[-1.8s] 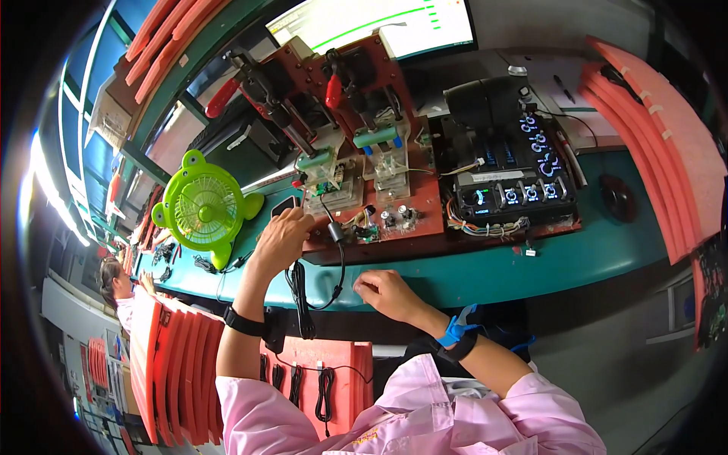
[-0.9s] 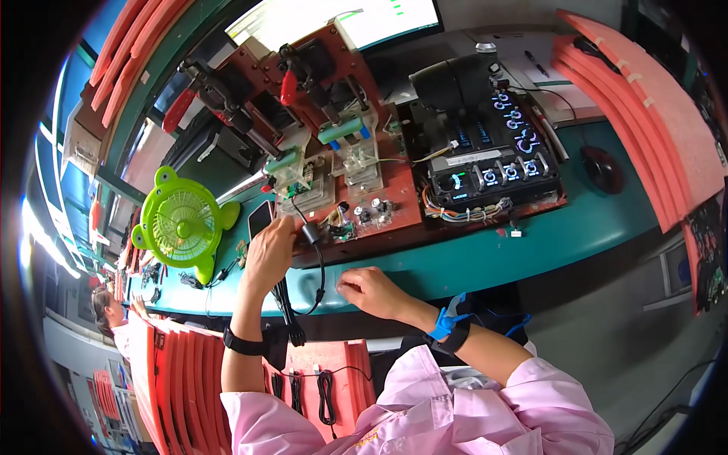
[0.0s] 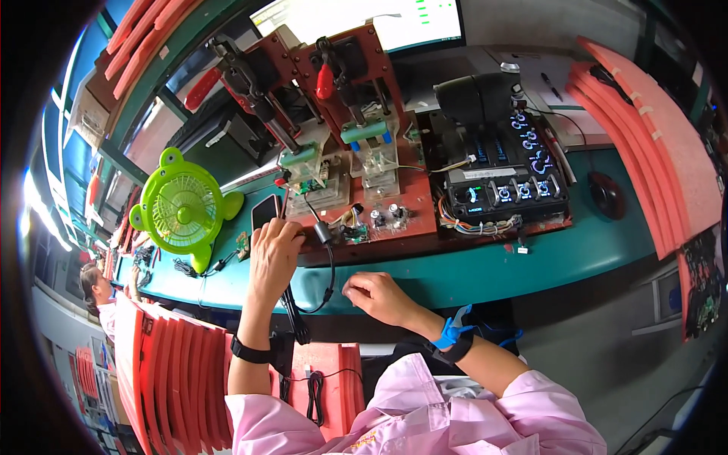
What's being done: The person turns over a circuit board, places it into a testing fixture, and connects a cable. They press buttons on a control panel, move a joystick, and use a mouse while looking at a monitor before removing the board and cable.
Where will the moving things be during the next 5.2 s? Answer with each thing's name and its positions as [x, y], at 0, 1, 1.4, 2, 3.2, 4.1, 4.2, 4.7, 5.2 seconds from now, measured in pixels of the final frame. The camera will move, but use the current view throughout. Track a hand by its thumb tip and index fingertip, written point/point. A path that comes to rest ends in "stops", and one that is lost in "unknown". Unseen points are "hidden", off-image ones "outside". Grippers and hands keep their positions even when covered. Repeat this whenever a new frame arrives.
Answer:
left hand: [299, 240]/[295, 235] [308, 246]/[295, 231] [308, 235]/[301, 206] [311, 259]/[323, 236] [334, 239]/[332, 233] [347, 239]/[341, 223] [349, 244]/[341, 221] [350, 244]/[331, 221] [387, 241]/[376, 201]
right hand: [348, 292]/[354, 294] [353, 289]/[352, 288] [323, 295]/[324, 254] [340, 275]/[337, 237] [384, 285]/[388, 285] [376, 273]/[377, 260] [369, 268]/[366, 236] [380, 271]/[371, 228] [385, 279]/[380, 255]

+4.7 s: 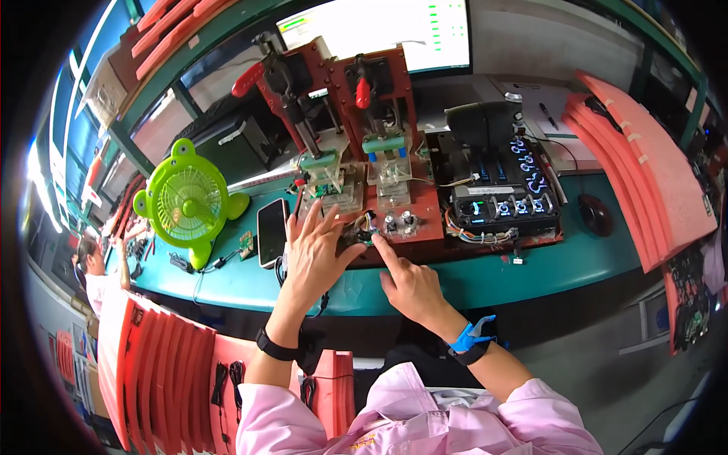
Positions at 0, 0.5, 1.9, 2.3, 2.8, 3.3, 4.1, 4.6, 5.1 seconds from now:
left hand: [360, 248]/[342, 226] [397, 246]/[389, 208] [390, 225]/[379, 219] [391, 225]/[383, 219] [411, 223]/[404, 213] [401, 218]/[389, 209] [426, 317]/[407, 317] [448, 289]/[431, 301] [452, 295]/[434, 303]
right hand: [385, 277]/[380, 235] [390, 283]/[387, 260] [389, 295]/[390, 293] [388, 292]/[390, 290] [391, 289]/[391, 290] [385, 290]/[386, 292] [454, 267]/[459, 263] [489, 215]/[492, 211] [492, 212]/[493, 208]

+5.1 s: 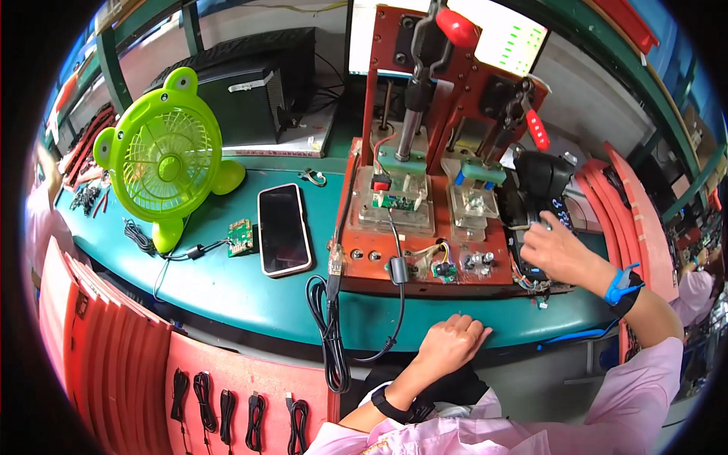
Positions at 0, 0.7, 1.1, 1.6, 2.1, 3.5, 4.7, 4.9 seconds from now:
left hand: [488, 329]/[469, 336] [482, 326]/[463, 334] [479, 327]/[462, 334] [477, 326]/[461, 335] [469, 326]/[454, 335] stops
right hand: [538, 258]/[542, 255] [553, 262]/[557, 256] [566, 268]/[568, 267] [578, 236]/[580, 224] [562, 231]/[570, 240] [565, 226]/[570, 229] [557, 211]/[554, 208] [554, 204]/[550, 201]

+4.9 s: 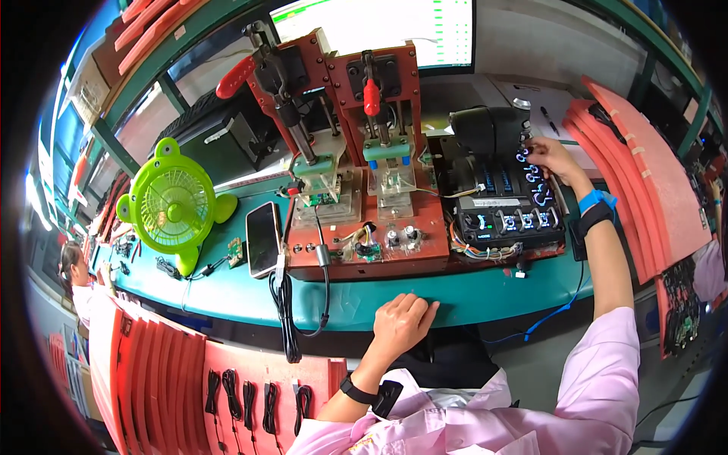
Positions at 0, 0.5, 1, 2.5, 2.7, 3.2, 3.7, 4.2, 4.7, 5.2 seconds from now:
black throttle joystick handle: [488, 130] [488, 130] [488, 130] [497, 156] [495, 126] [490, 129] [487, 129] [478, 126] [482, 123] [485, 124]
right hand: [529, 160]/[526, 158] [524, 148]/[524, 147] [579, 100]/[582, 91] [474, 204]/[478, 151] [465, 154]/[454, 110] [469, 123]/[487, 86] [441, 114]/[460, 97] [434, 113]/[454, 116] [436, 111]/[450, 112] [433, 116]/[447, 116]

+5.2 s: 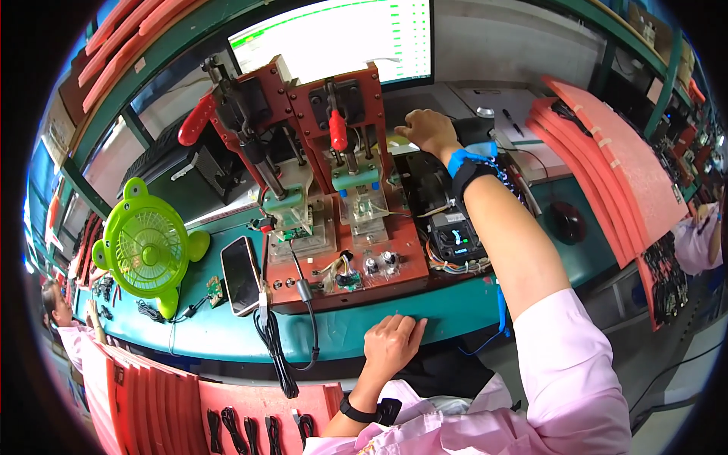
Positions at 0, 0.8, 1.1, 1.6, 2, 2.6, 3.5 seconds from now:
right hand: [399, 133]/[413, 132] [400, 133]/[411, 129] [434, 101]/[442, 101] [559, 210]/[567, 195] [561, 220]/[563, 207] stops

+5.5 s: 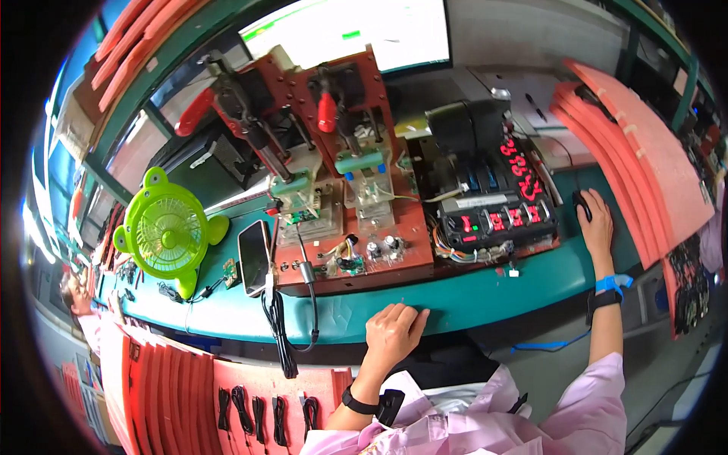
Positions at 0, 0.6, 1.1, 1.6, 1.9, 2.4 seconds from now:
left hand: [425, 313]/[411, 324] [421, 308]/[408, 320] [425, 312]/[412, 322] [426, 310]/[414, 320] [425, 310]/[411, 321] [391, 347]/[376, 362]

